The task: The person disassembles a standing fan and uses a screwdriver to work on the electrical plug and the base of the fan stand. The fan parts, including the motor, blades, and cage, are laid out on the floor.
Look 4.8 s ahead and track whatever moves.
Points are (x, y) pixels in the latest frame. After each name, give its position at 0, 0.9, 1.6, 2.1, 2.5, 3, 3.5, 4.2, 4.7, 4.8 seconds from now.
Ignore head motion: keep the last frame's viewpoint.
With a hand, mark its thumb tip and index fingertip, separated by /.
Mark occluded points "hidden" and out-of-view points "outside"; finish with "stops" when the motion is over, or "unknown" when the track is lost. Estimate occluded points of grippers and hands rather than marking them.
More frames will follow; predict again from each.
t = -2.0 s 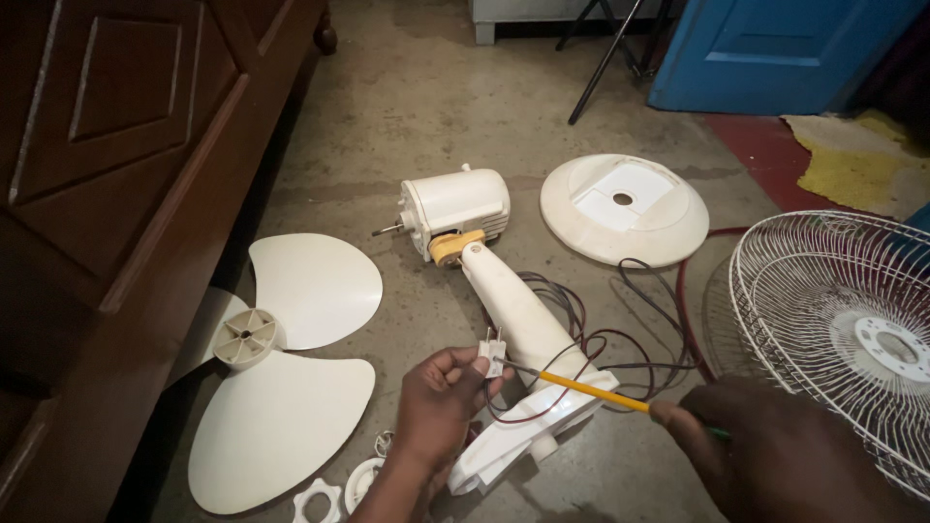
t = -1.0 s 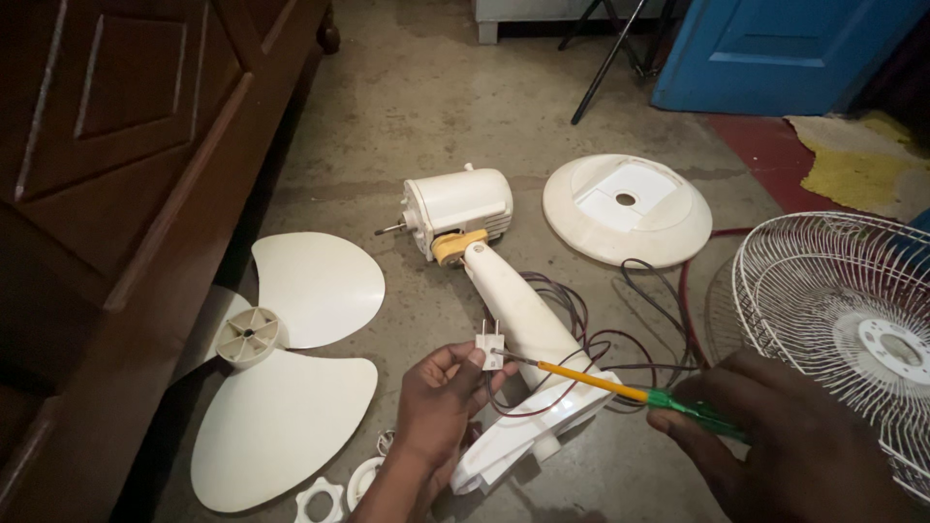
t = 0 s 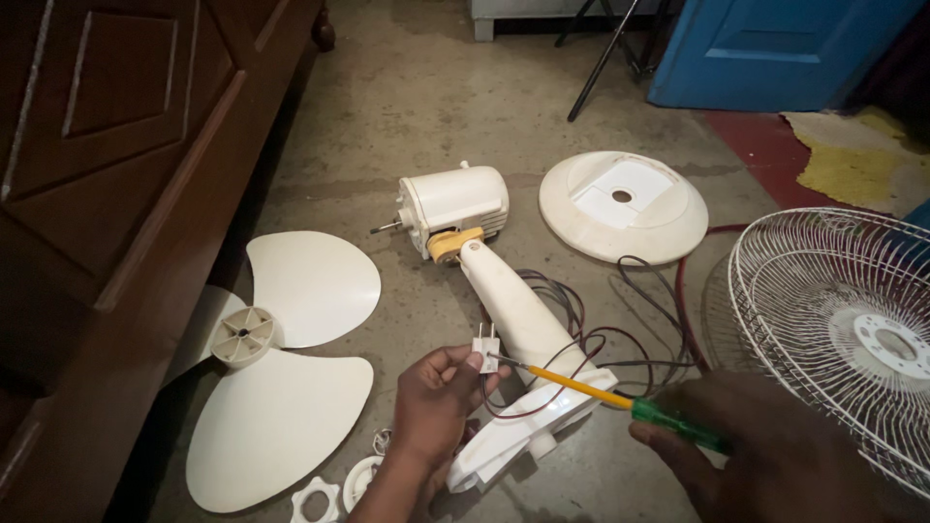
right hand: (632, 439)/(656, 418) (667, 438)/(691, 447) (654, 441)/(675, 425) (674, 440)/(700, 440) (673, 432)/(689, 440) (664, 451)/(695, 440) (662, 445)/(692, 434) (670, 429)/(694, 428) (669, 437)/(698, 451) (669, 427)/(685, 425)

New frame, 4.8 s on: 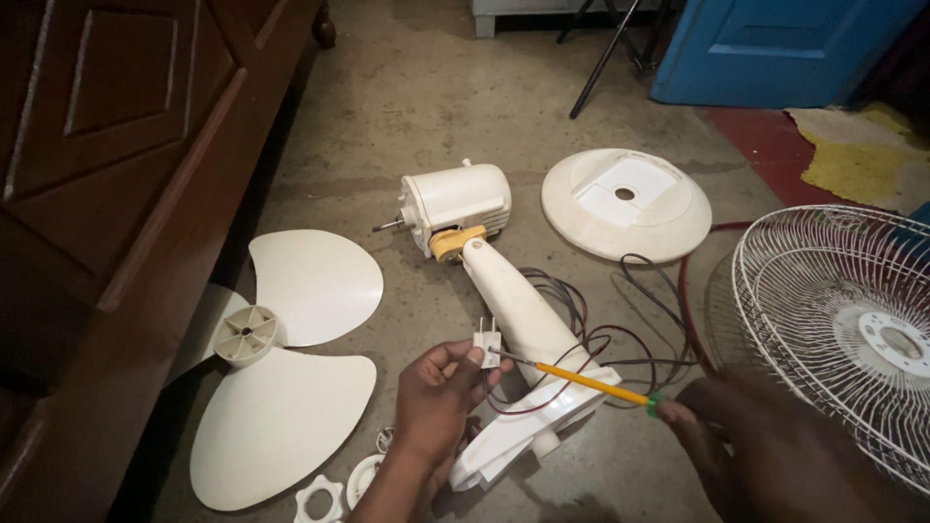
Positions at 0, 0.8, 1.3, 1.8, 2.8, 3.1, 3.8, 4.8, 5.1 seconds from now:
right hand: (669, 424)/(686, 421) (660, 434)/(680, 393) (669, 435)/(680, 397) (664, 423)/(677, 394) (677, 446)/(680, 430) (658, 442)/(667, 406) (657, 449)/(673, 422) (663, 437)/(680, 413) (673, 441)/(689, 421)

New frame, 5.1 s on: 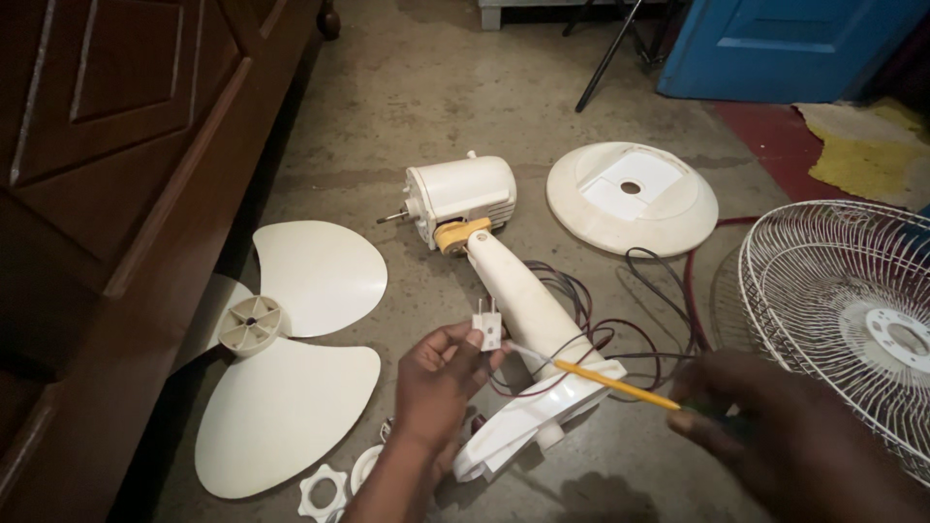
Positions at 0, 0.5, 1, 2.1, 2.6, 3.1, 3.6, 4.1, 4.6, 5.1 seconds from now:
yellow and green screwdriver: (642, 394) (642, 462) hidden (644, 488) stops
white plug casing: (487, 330) (521, 336) (614, 400) (601, 384) (603, 387) (595, 385) (583, 379) (582, 383) (588, 378) (593, 385)
left hand: (477, 336)/(490, 330) (506, 343)/(523, 338) (611, 425)/(602, 391) (595, 405)/(592, 384) (592, 410)/(592, 391) (583, 405)/(585, 392) (568, 388)/(575, 384) (569, 388)/(578, 389) (568, 376)/(580, 377) (595, 402)/(591, 389)
right hand: (675, 433)/(690, 414) (688, 461)/(684, 449) (643, 391)/(604, 387) (606, 396)/(602, 391) (612, 402)/(599, 393) (614, 392)/(609, 389) (622, 386)/(603, 400) (633, 394)/(609, 396) (637, 388)/(624, 398) (624, 389)/(608, 404)

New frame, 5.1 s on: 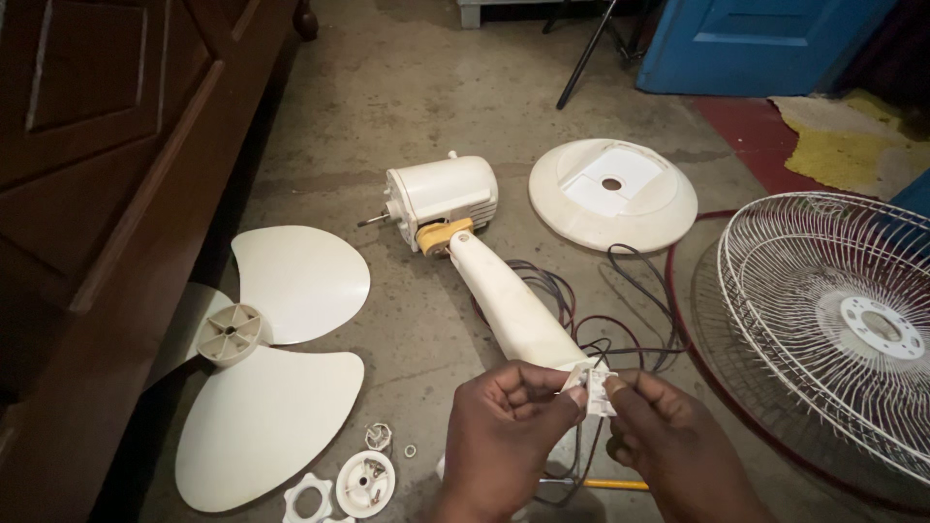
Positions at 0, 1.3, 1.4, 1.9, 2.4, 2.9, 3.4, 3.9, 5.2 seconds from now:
white plug casing: (577, 381) (342, 410) (345, 394) (355, 388) (372, 388) (420, 365) hidden hidden (397, 378)
white plug cover half: (602, 392) (436, 402) (418, 387) (398, 398) (390, 400) stops
left hand: (578, 397)/(575, 385) (334, 421)/(340, 411) (334, 404)/(330, 396) (345, 388)/(340, 393) (354, 390)/(353, 391) (353, 388)/(355, 357) (367, 374)/(375, 337) (353, 367)/(362, 341) (351, 355)/(356, 352)
right hand: (609, 383)/(594, 398) (457, 391)/(474, 399) (425, 368)/(438, 366) (399, 391)/(422, 375) (379, 368)/(392, 374) (430, 360)/(427, 356) (391, 338)/(368, 342) (407, 353)/(388, 362) (483, 415)/(494, 417)

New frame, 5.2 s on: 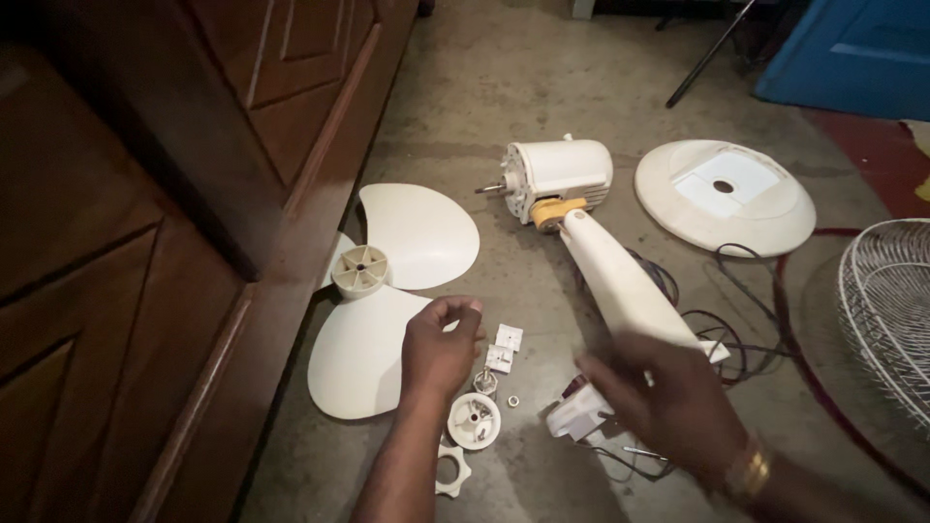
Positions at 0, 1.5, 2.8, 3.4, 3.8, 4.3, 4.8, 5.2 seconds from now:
dark power cord: (722, 334) (737, 336) (785, 350) (726, 324) (679, 322) (681, 342) (716, 297) (662, 239)
left hand: (478, 305)/(478, 305) (538, 345)/(529, 335) (901, 211)/(893, 251) (693, 149)/(670, 153) (625, 217)/(610, 212) (719, 247)/(689, 215) (690, 344)/(687, 333) (690, 298)/(661, 286)
right hand: (597, 379)/(605, 383) (833, 351)/(826, 343) (858, 294)/(806, 307) (780, 317)/(769, 316) (709, 348)/(714, 327) (711, 377)/(733, 375) (714, 379)/(701, 368) (716, 364)/(701, 358)

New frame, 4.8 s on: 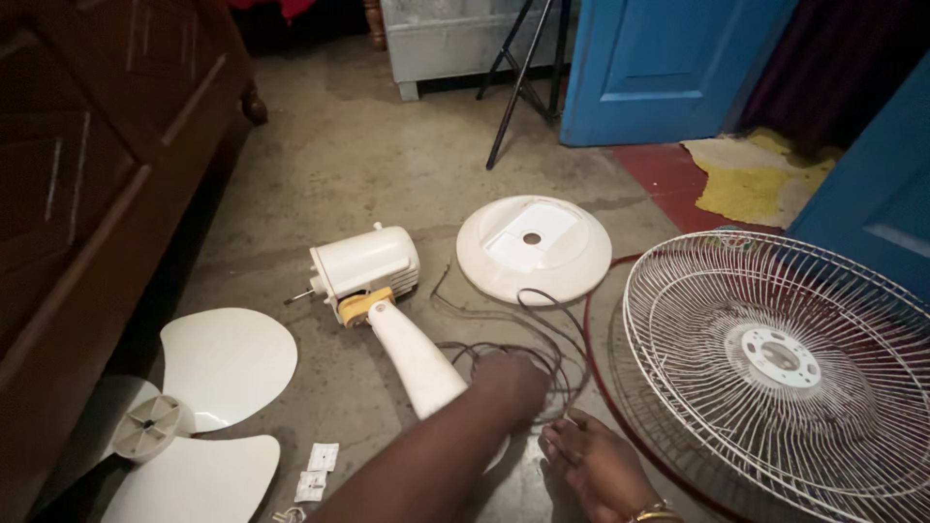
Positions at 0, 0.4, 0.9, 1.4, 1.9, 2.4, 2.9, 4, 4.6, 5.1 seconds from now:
yellow and green screwdriver: outside outside outside outside (598, 483) (508, 506) (507, 483) (516, 457) (504, 462) (506, 491)
dark power cord: (530, 356) (469, 312) (485, 354) stops
white fan stand with motor: (410, 353) (410, 353) (410, 353) (411, 378) (409, 373) (408, 383) stops
left hand: (524, 406)/(525, 394) (516, 359)/(494, 351) (479, 352)/(470, 339) (458, 475)/(439, 434) (457, 445)/(441, 408) (463, 382)/(474, 385) (461, 377)/(462, 374) (490, 454)/(483, 444) (482, 448)/(476, 444) (489, 464)/(472, 465)
right hand: (571, 430)/(565, 418) (551, 421)/(546, 415) outside/(551, 498) (558, 520)/(564, 518) (588, 469)/(587, 474) (500, 501)/(495, 513) (503, 457)/(508, 488) (578, 426)/(572, 392) (568, 437)/(563, 403) (557, 469)/(548, 433)

